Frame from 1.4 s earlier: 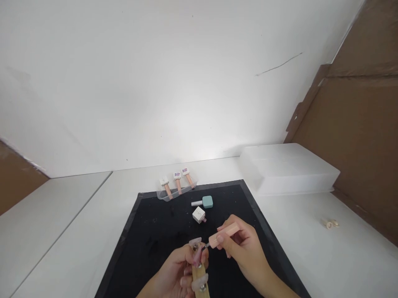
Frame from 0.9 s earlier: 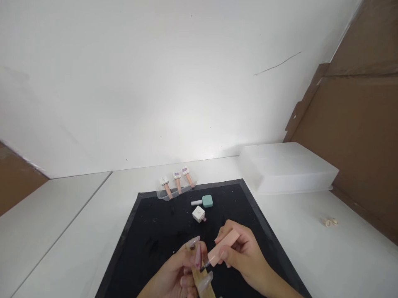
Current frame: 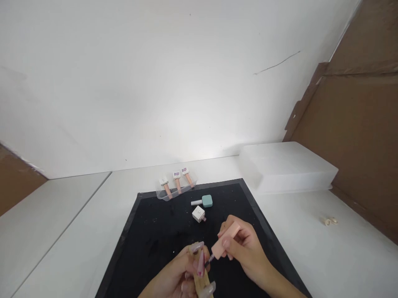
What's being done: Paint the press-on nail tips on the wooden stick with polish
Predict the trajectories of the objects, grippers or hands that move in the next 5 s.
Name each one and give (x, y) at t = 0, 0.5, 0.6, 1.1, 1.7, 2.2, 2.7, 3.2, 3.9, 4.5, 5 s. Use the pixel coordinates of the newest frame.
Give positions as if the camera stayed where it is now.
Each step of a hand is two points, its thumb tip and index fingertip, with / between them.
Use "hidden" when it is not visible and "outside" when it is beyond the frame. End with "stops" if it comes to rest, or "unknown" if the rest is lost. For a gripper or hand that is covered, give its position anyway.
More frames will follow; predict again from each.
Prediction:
wooden stick with press-on nail tips: (203, 286) (204, 290) (206, 290) (214, 270) (203, 266) (204, 263) (201, 256) (195, 253) (197, 236) (188, 238) (189, 247)
peach nail polish brush cap: (225, 241) (226, 236) (224, 249) (232, 218) (236, 215) (236, 216) (234, 209) (229, 212) (224, 213) (216, 221) (237, 205)
left hand: (202, 268)/(201, 264) (202, 270)/(202, 268) (204, 270)/(203, 269) (211, 267)/(205, 258) (200, 256)/(190, 258) (197, 250)/(191, 256) (191, 247)/(193, 241) (186, 249)/(183, 244) (196, 243)/(191, 237) (187, 239)/(178, 241) (197, 245)/(191, 245)
right hand: (221, 238)/(221, 241) (221, 230)/(226, 242) (220, 246)/(224, 250) (230, 212)/(231, 228) (235, 208)/(231, 216) (236, 207)/(232, 217) (232, 203)/(231, 216) (228, 204)/(226, 218) (224, 207)/(221, 216) (216, 215)/(213, 218) (232, 205)/(231, 201)

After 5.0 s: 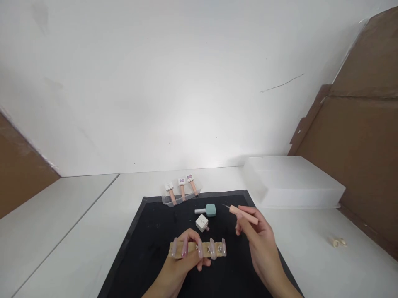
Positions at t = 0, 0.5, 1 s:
wooden stick with press-on nail tips: (198, 249) (203, 256) (203, 259)
peach nail polish brush cap: (242, 214) (230, 250) (225, 254)
left hand: (206, 247)/(200, 248) (214, 261)/(206, 257) (216, 265)/(208, 261)
right hand: (237, 214)/(237, 210) (225, 252)/(225, 254) (217, 256)/(220, 252)

